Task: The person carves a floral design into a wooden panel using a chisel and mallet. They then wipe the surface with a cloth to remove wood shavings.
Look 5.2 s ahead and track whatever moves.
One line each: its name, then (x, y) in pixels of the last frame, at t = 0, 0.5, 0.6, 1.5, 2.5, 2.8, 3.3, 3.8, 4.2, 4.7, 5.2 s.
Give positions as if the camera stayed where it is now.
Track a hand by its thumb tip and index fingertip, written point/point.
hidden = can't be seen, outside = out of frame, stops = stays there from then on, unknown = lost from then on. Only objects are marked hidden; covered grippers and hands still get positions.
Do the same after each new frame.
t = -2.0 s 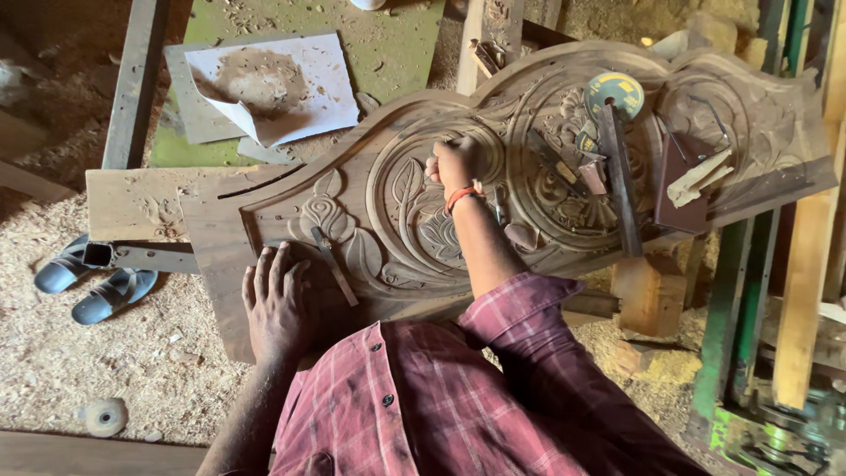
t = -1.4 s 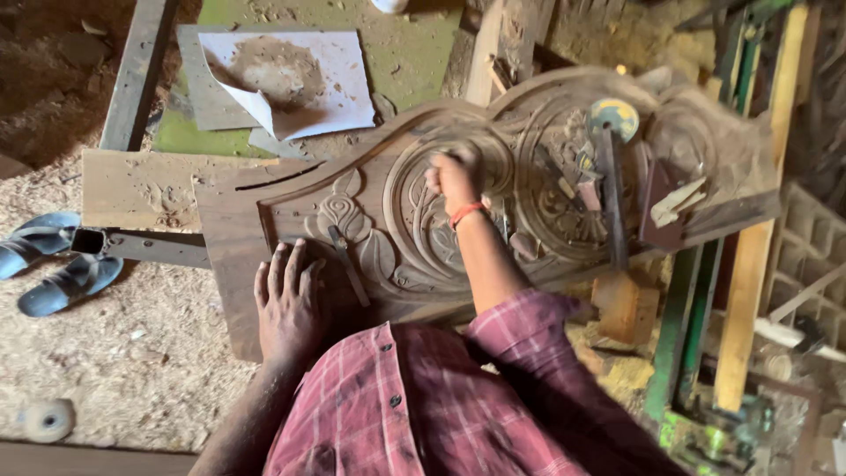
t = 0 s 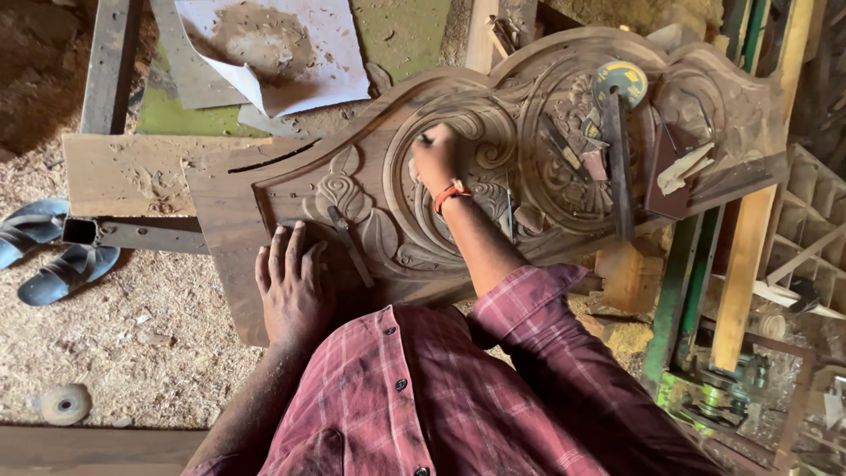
small teal abrasive disc fragment: (424, 140) (432, 220) (453, 232) (504, 172) (506, 144) (504, 138) (500, 129) (506, 140) (506, 134) (494, 133) (482, 132)
left hand: (324, 265)/(317, 238) (333, 262)/(327, 237) (338, 261)/(331, 236) (506, 176)/(500, 170) (494, 166)/(493, 161) (502, 167)/(503, 162) (488, 158)/(493, 144) (499, 157)/(502, 151) (494, 157)/(497, 151) (482, 130)/(476, 129) (475, 145)/(483, 135)
right hand: (418, 138)/(419, 145) (437, 214)/(434, 215) (454, 215)/(448, 218) (625, 201)/(625, 192) (616, 209)/(619, 205) (611, 208)/(614, 202) (609, 206)/(612, 202) (610, 204)/(614, 202) (610, 206)/(616, 203) (602, 205)/(608, 201) (597, 207)/(604, 202)

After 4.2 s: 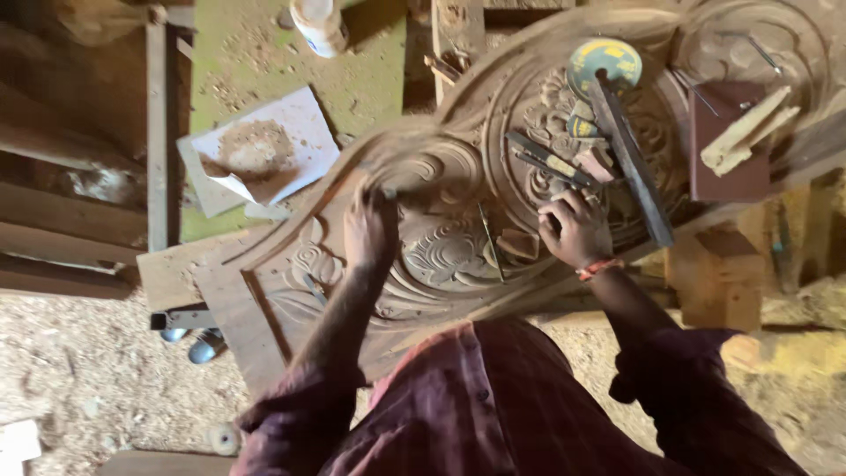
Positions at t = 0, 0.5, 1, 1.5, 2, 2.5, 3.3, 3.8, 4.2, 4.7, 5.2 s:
small teal abrasive disc fragment: (390, 193) (373, 201) (355, 209) (361, 207) hidden hidden (387, 274) hidden hidden hidden hidden
left hand: (387, 220)/(389, 212) (351, 209)/(351, 207) (351, 225)/(358, 210) (354, 220)/(356, 207) (356, 266)/(358, 249) (382, 279)/(378, 268) (384, 283)/(378, 273) (366, 264)/(361, 254) (368, 267)/(363, 259) (375, 271)/(370, 266) (392, 307)/(386, 301)
right hand: (544, 214)/(547, 209) (539, 212)/(543, 206) (534, 217)/(539, 209) (533, 213)/(538, 207) (532, 207)/(538, 203) (534, 205)/(539, 198) (540, 203)/(543, 198) (540, 203)/(543, 199) (540, 203)/(543, 198) (541, 206)/(545, 202) (532, 185)/(533, 183)

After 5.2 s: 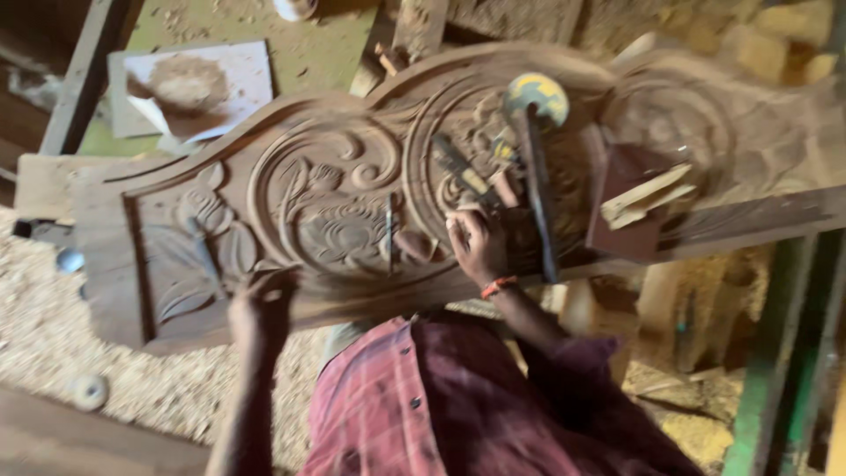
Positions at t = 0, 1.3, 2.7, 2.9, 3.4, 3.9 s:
rolled cream sandpaper cloth: (646, 197) (696, 210) (283, 189) (307, 158) (266, 227) (273, 263)
left hand: (291, 282)/(288, 275) (276, 285)/(274, 272) (278, 313)/(264, 281) (281, 312)/(267, 280) (278, 308)/(251, 280) (280, 309)/(251, 281)
right hand: (455, 218)/(456, 216) (705, 191)/(703, 190) (303, 185)/(311, 174) (308, 169)/(313, 158) (285, 229)/(288, 215) (288, 255)/(295, 247)

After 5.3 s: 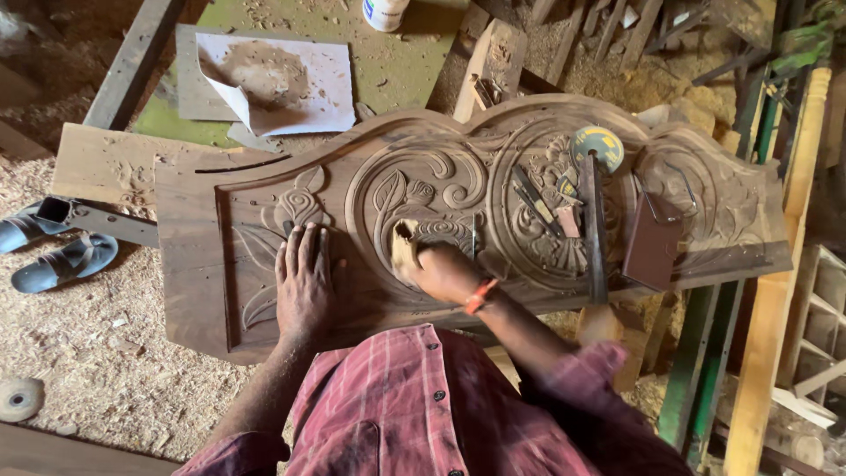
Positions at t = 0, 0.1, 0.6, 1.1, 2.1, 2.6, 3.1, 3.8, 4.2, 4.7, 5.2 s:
rolled cream sandpaper cloth: (404, 250) (417, 240) (449, 252) (451, 258) (598, 346) (504, 235) (484, 223) (519, 179) (501, 159) (481, 139) (472, 122)
thin metal needle file: (475, 238) (475, 238) (475, 238) (501, 230) (549, 216) (531, 160) stops
left hand: (343, 259)/(318, 226) (343, 258)/(319, 226) (341, 257)/(320, 224) (341, 255)/(322, 223) (527, 252)/(529, 244) (349, 266)/(360, 262) (315, 305)/(325, 299) (334, 208)/(348, 204) (337, 183)/(339, 161) stops
right hand: (403, 254)/(411, 252) (412, 252)/(422, 252) (438, 273)/(445, 269) (448, 270)/(455, 267) (581, 339)/(577, 336) (497, 243)/(496, 238) (476, 223)/(475, 226) (503, 184)/(504, 184) (488, 157)/(490, 160) (470, 139)/(477, 138) (460, 120)/(463, 118)

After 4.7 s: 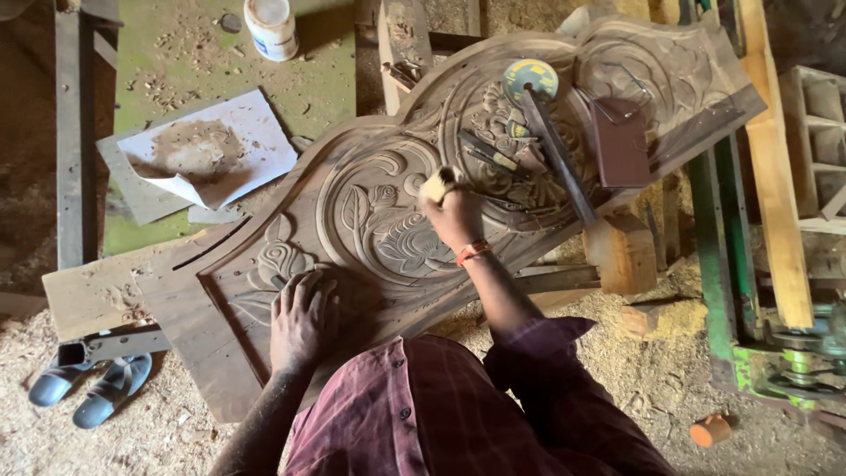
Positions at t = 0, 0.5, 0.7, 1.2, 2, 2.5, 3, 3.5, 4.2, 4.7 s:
rolled cream sandpaper cloth: (439, 185) (423, 178) (415, 184) (410, 172) (367, 178) (390, 238) (399, 224) (371, 266) (394, 135) (342, 186)
left hand: (335, 299)/(330, 278) (334, 302)/(329, 280) (336, 303)/(330, 280) (338, 304)/(333, 282) (341, 304)/(336, 283) (339, 300)/(333, 279) (339, 299)/(333, 277) (340, 299)/(333, 277) (353, 305)/(347, 283) (365, 307)/(360, 282)
right hand: (430, 191)/(435, 185) (412, 183)/(414, 177) (407, 187)/(413, 181) (395, 179)/(397, 175) (359, 190)/(368, 180) (385, 250)/(387, 241) (395, 231)/(403, 230) (369, 258)/(381, 254) (385, 150)/(389, 152) (351, 190)/(347, 191)

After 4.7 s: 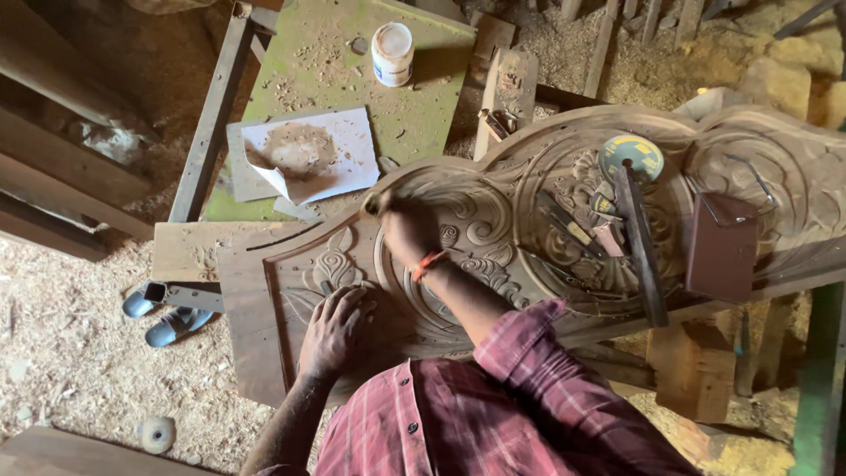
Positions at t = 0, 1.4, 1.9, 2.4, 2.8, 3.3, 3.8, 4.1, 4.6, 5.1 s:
rolled cream sandpaper cloth: (377, 204) (523, 160) (521, 160) (508, 153) (519, 181) (475, 230) (491, 210) (465, 205) (402, 234) (473, 283)
left hand: (369, 325)/(371, 300) (365, 305)/(363, 290) (366, 302)/(363, 288) (364, 301)/(354, 287) (357, 297)/(349, 284) (358, 294)/(353, 279) (363, 298)/(359, 281) stops
right hand: (384, 210)/(381, 209) (524, 172)/(530, 175) (516, 169)/(523, 175) (512, 165)/(522, 166) (510, 199)/(520, 200) (475, 232)/(479, 222) (468, 222)/(476, 211) (441, 219)/(447, 222) (397, 245)/(398, 236) (472, 292)/(483, 291)

